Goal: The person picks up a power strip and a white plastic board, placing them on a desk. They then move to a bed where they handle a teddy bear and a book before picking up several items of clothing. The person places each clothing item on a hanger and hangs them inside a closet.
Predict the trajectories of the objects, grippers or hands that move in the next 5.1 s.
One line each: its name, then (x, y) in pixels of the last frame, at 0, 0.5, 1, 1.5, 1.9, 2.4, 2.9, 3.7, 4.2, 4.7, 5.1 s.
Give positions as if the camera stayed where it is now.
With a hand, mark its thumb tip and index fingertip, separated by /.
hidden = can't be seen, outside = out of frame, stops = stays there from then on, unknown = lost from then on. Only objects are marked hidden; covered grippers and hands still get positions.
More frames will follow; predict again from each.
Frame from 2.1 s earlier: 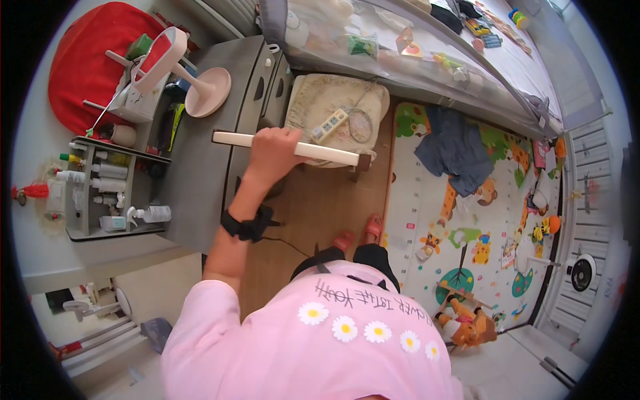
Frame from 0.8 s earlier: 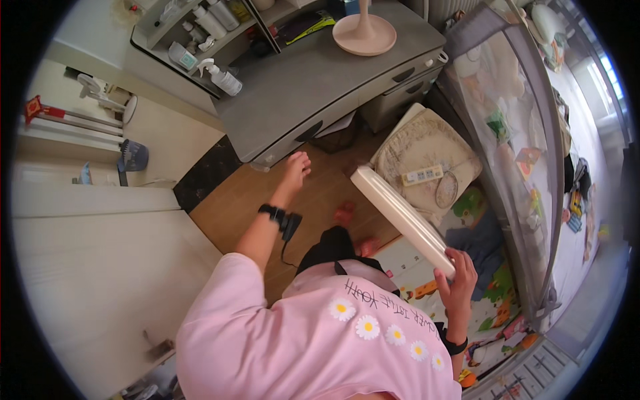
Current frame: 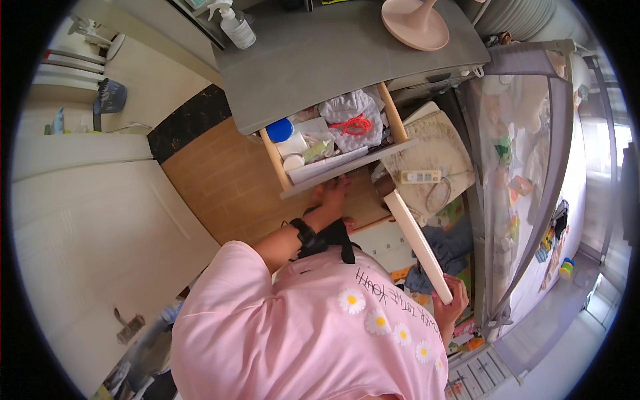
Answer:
white chair with brown frame and floral cushion: (420, 205) (411, 207) (404, 200) (399, 201) (400, 200) (405, 191) (409, 193) (406, 196) (407, 194) (403, 189) (403, 189)
gray desk drawer: (335, 145) (334, 136) (310, 116) (352, 107) stops
left hand: (339, 177)/(344, 178) (331, 157)/(338, 162) (310, 111)/(322, 119) (344, 127)/(351, 134) (398, 193)/(395, 192) (422, 188)/(421, 186) (446, 265)/(433, 259) (446, 269)/(431, 261) (453, 266)/(436, 261) (438, 247)/(428, 229) (439, 242)/(433, 224)
right hand: (432, 289)/(446, 281) (432, 290)/(448, 283) (429, 291)/(448, 285) (427, 289)/(448, 288) (426, 287)/(446, 288) (448, 300)/(450, 288) (432, 308)/(426, 309) (451, 256)/(447, 260) (457, 218)/(454, 220) (472, 160)/(467, 161) (459, 153)/(456, 157)

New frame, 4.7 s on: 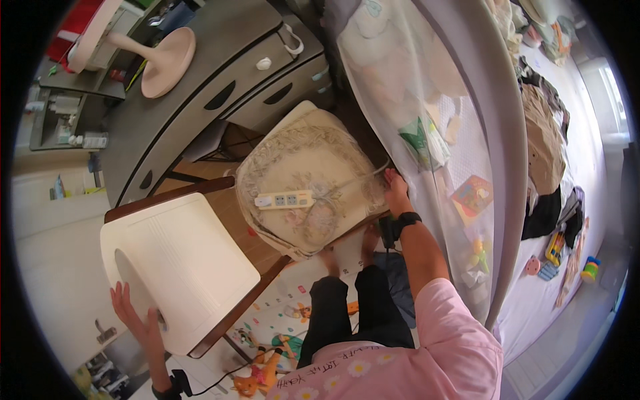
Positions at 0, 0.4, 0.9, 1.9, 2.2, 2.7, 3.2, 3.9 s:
cream power strip with cord: (285, 200) (285, 200) (283, 199) (305, 199) (409, 129) (222, 13) (207, 13) hidden
left hand: (150, 306)/(125, 286) (147, 302)/(129, 284) (139, 308)/(111, 297) (139, 306)/(118, 294) (142, 301)/(120, 291) (145, 305)/(120, 293) (145, 307)/(123, 295) (137, 305)/(114, 290)
right hand: (392, 165)/(388, 167) (371, 159)/(374, 164) (311, 204)/(307, 185) (338, 224)/(342, 200) (400, 182)/(421, 146) (263, 43)/(287, 22) (250, 33)/(265, 6) (385, 294)/(389, 292)

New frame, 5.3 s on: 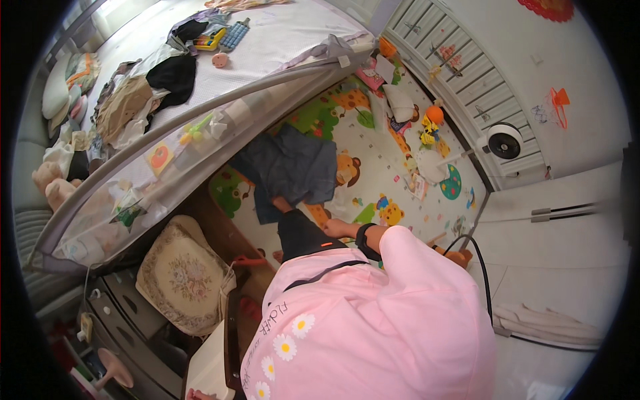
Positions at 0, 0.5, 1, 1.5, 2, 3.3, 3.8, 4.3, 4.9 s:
right hand: (325, 232)/(325, 232) (323, 233)/(325, 232) (320, 231)/(322, 230) (325, 229)/(327, 225) (328, 217)/(329, 216) (286, 224)/(284, 221) stops

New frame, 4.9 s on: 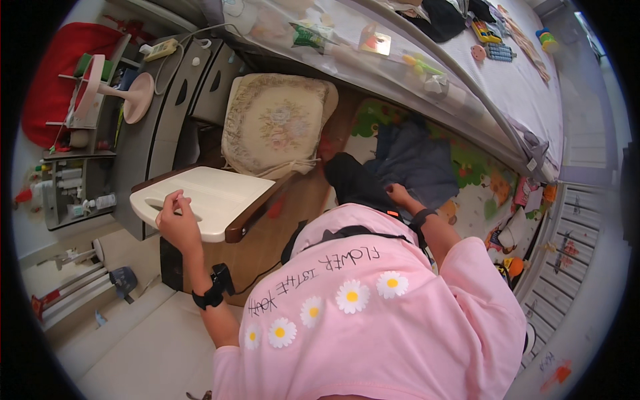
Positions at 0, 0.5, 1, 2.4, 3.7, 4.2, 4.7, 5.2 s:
white chair with brown frame and floral cushion: (240, 173) (240, 173) (240, 173) (220, 171) (245, 153) (255, 135) (255, 135) hidden
small white scrap of trash: hidden hidden hidden hidden hidden (163, 245) (140, 291) (112, 288)
left hand: (181, 197)/(182, 193) (178, 228)/(179, 227) (318, 202)/(316, 202) (179, 231)/(153, 237) (278, 293)/(284, 293) (251, 292)/(254, 291) (165, 311)/(163, 309) (112, 291)/(113, 290)
right hand: (385, 193)/(386, 191) (384, 188)/(388, 190) (339, 147)/(338, 142) (374, 173)/(379, 177) (205, 204)/(209, 201) (163, 246)/(158, 240) (139, 290)/(138, 290) (111, 288)/(112, 289)

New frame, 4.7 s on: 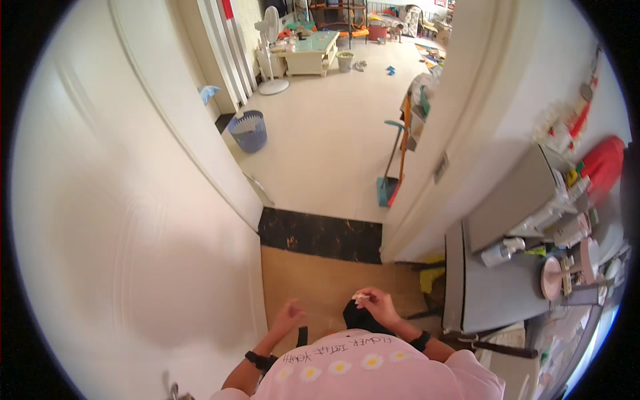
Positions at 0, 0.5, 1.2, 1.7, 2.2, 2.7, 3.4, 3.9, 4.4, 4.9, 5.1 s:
small white scrap of trash: (359, 297) (307, 179) (317, 90) (336, 63) (348, 47) (354, 42) (355, 48) hidden hidden hidden hidden
left hand: (305, 313)/(300, 300) (304, 181)/(302, 180) (316, 91)/(313, 91) (329, 62)/(327, 62) (338, 47)/(337, 47) (325, 61)/(323, 62) (319, 53)/(319, 54) (335, 44)/(336, 45) (349, 49)/(350, 51) (369, 64)/(370, 64) (369, 66)/(371, 67)
right hand: (363, 299)/(361, 294) (308, 180)/(305, 180) (317, 94)/(315, 95) (330, 63)/(328, 65) (348, 46)/(348, 48) (354, 41)/(355, 42) (354, 48)/(355, 48) (354, 54)/(355, 54) (340, 54)/(341, 55) (326, 61)/(326, 63) (327, 69)/(327, 71)

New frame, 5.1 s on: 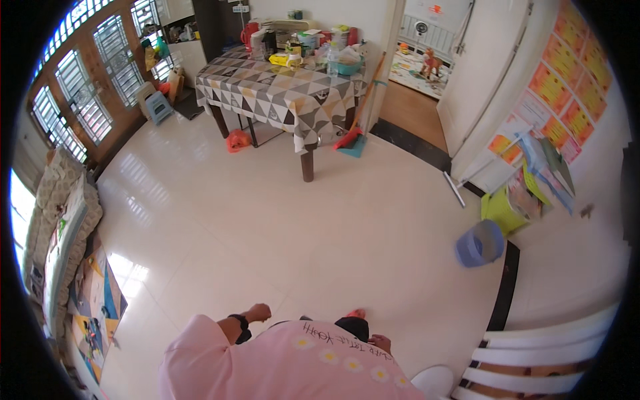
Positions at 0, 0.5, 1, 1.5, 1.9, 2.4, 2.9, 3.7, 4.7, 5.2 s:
left hand: (269, 318)/(267, 317) (323, 250)/(321, 254) (339, 208)/(336, 211) (367, 141)/(365, 143) (390, 132)/(389, 135) (404, 92)/(404, 94) (412, 73)/(411, 75) (398, 48)/(396, 49) (371, 26)/(370, 28) (373, 26)/(374, 28)
right hand: (375, 338)/(374, 336) (419, 279)/(417, 282) (426, 186)/(424, 188) (441, 179)/(442, 181) (449, 134)/(448, 137) (454, 123)/(453, 125) (446, 90)/(446, 91) (407, 56)/(406, 58) (383, 24)/(381, 22) (384, 24)/(383, 23)

